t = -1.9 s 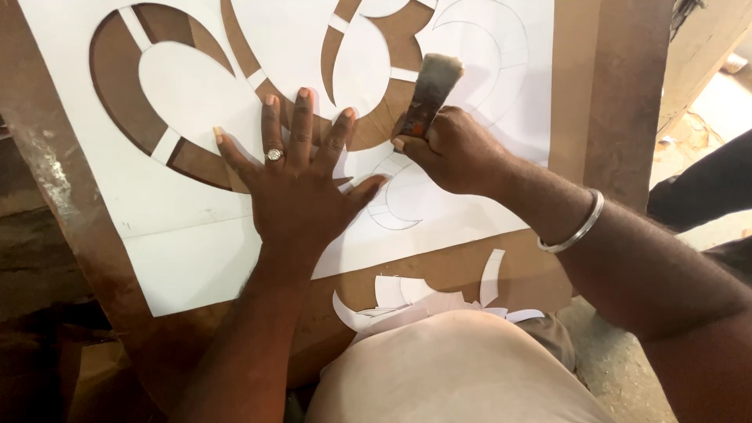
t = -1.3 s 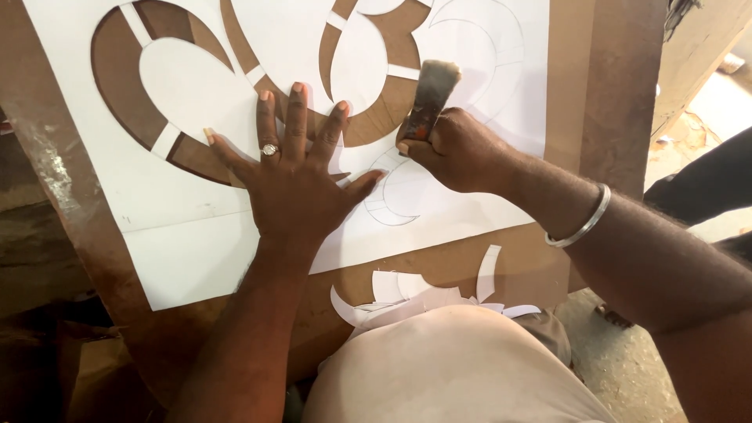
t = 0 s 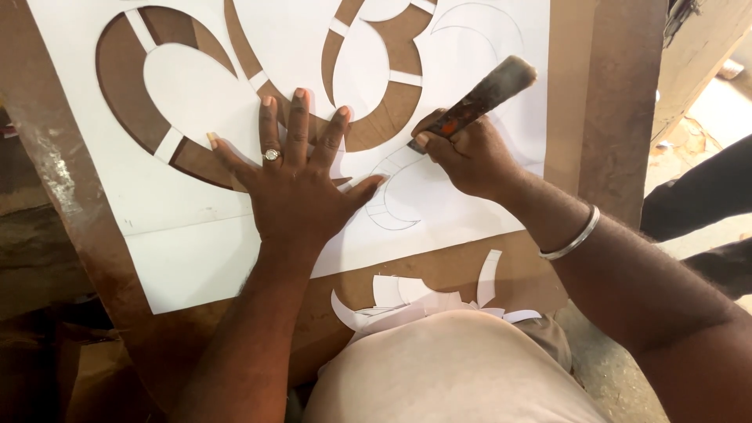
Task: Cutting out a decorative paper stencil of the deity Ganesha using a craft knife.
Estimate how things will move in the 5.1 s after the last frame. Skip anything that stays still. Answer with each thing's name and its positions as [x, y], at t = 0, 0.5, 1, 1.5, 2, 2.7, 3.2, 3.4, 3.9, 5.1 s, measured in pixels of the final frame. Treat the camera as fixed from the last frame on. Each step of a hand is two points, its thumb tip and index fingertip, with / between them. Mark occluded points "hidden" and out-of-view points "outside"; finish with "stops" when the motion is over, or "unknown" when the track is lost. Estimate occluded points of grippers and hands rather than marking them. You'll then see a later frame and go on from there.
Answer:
long flat metal craft knife: [474, 105] [471, 107] [469, 109] [503, 106] [530, 207] [523, 106] [515, 100] [523, 99] [528, 104] [522, 101]
right hand: [421, 136]/[420, 141] [422, 138]/[420, 142] [421, 139]/[418, 142] [440, 138]/[436, 141] [470, 217]/[462, 211] [465, 123]/[462, 132] [458, 119]/[456, 127] [462, 120]/[460, 127] [469, 121]/[465, 127] [463, 120]/[460, 127]

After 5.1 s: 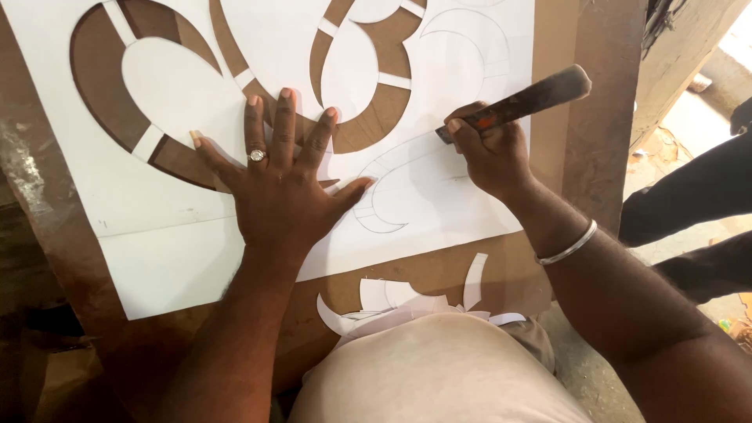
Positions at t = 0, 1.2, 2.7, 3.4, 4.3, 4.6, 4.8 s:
long flat metal craft knife: [513, 106] [513, 107] [482, 88] [493, 82] [468, 77] [460, 83] [485, 93]
right hand: [455, 123]/[451, 129] [454, 123]/[450, 131] [442, 128]/[448, 138] [436, 115]/[436, 124] [430, 124]/[442, 141] [430, 134]/[460, 152] [432, 138]/[437, 146]

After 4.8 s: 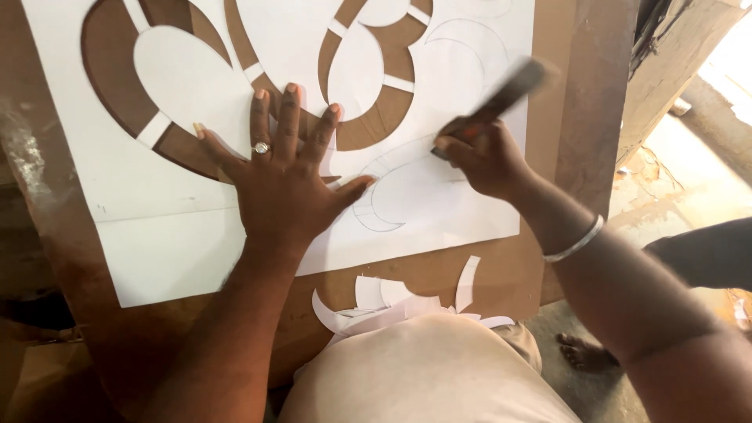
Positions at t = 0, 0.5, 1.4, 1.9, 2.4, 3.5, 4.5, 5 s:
long flat metal craft knife: [491, 108] [591, 180] [611, 179] [592, 132] [594, 91] outside [496, 35] [497, 36]
white paper Ganesha stencil sheet: [296, 119] [296, 119] [294, 128] [301, 122] [287, 136] [255, 106] [298, 88] [298, 88]
left hand: [374, 180]/[337, 103] [371, 181]/[332, 106] [377, 189]/[337, 106] [373, 177]/[349, 110] [364, 177]/[345, 125] [376, 121]/[367, 52] [376, 88]/[375, 39] [378, 88]/[374, 35]
right hand: [439, 147]/[443, 155] [537, 181]/[523, 184] [564, 193]/[549, 193] [589, 134]/[581, 146] [620, 90]/[608, 94] outside [421, 50]/[414, 54] [418, 50]/[413, 58]

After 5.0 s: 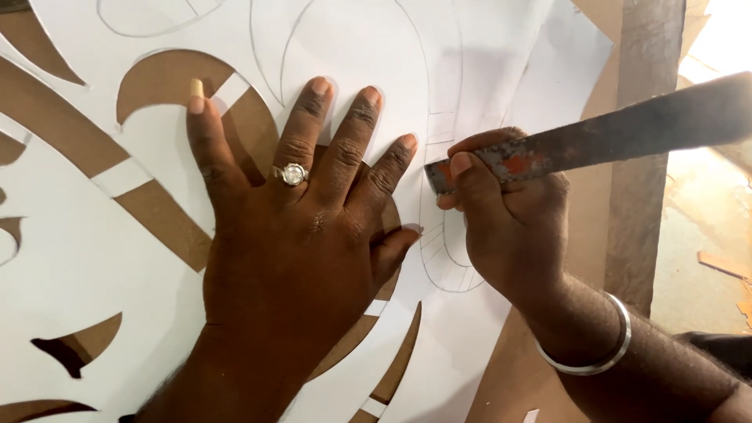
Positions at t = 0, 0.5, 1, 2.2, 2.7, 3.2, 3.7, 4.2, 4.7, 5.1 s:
long flat metal craft knife: [593, 140] [594, 123] [595, 127] [579, 159] [571, 178] [565, 195] [561, 206] [566, 215] [570, 228] [573, 232]
left hand: [418, 229]/[403, 148] [422, 233]/[406, 147] [418, 232]/[408, 146] [412, 207]/[398, 142] [404, 208]/[395, 146] [400, 208]/[395, 142] [396, 207]/[386, 144] [396, 207]/[388, 142] [388, 204]/[376, 136] [383, 206]/[371, 137]
right hand: [464, 156]/[452, 161] [462, 152]/[451, 160] [458, 157]/[446, 168] [447, 194]/[438, 203] [441, 211]/[435, 218] [436, 230]/[434, 240] [433, 244]/[433, 252] [441, 254]/[440, 254] [441, 267]/[439, 265] [446, 273]/[439, 272]

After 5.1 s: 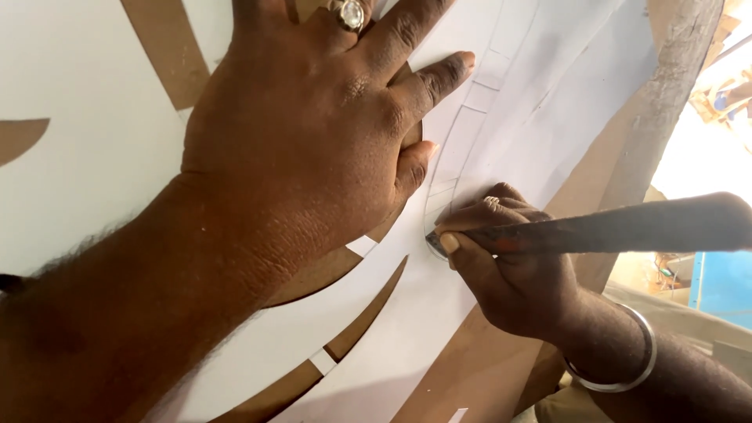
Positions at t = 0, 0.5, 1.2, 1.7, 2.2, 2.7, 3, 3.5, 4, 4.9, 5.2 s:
long flat metal craft knife: [593, 231] [595, 237] [596, 247] [605, 255] [629, 212] [671, 132] [671, 130] [677, 110] [682, 98] [660, 116] [652, 125]
left hand: [426, 142]/[444, 61] [422, 136]/[444, 40] [425, 123]/[443, 40] [423, 114]/[443, 31] [425, 139]/[443, 56] [440, 161]/[461, 94] [439, 163]/[462, 95] [444, 164]/[464, 90] [437, 179]/[457, 92] [440, 175]/[450, 86] [441, 177]/[447, 87]
right hand: [449, 239]/[442, 236] [451, 242]/[446, 236] [457, 249]/[447, 237] [460, 247]/[453, 236] [463, 254]/[460, 247] [538, 113]/[516, 115] [542, 109]/[520, 112] [542, 95]/[521, 105] [535, 96]/[519, 106] [513, 116]/[496, 130] [508, 127]/[494, 139]

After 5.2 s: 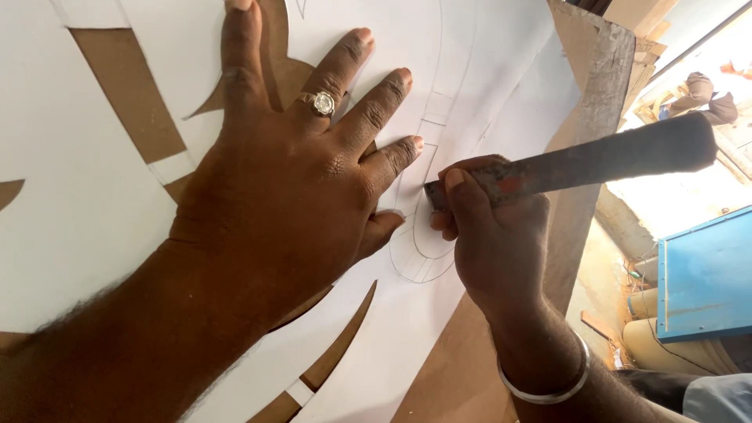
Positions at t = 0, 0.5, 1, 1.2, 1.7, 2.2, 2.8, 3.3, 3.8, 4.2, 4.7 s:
long flat metal craft knife: [571, 167] [564, 177] [563, 181] [562, 183] [559, 192] [557, 199] [554, 204] [547, 220] [539, 217] [532, 232] [533, 240]
left hand: [402, 224]/[399, 145] [399, 223]/[398, 147] [397, 222]/[394, 142] [397, 222]/[393, 140] [399, 225]/[394, 137] [396, 222]/[395, 135] [396, 223]/[394, 136] [387, 222]/[391, 139] [380, 219]/[386, 138] stops
right hand: [457, 173]/[447, 182] [450, 185]/[439, 195] [445, 191]/[438, 198] [445, 191]/[435, 199] [443, 201]/[433, 210] [442, 208]/[432, 216] [438, 220]/[430, 226] [433, 240]/[424, 241] [427, 240]/[422, 238] [425, 248]/[421, 244] [433, 258]/[426, 250]

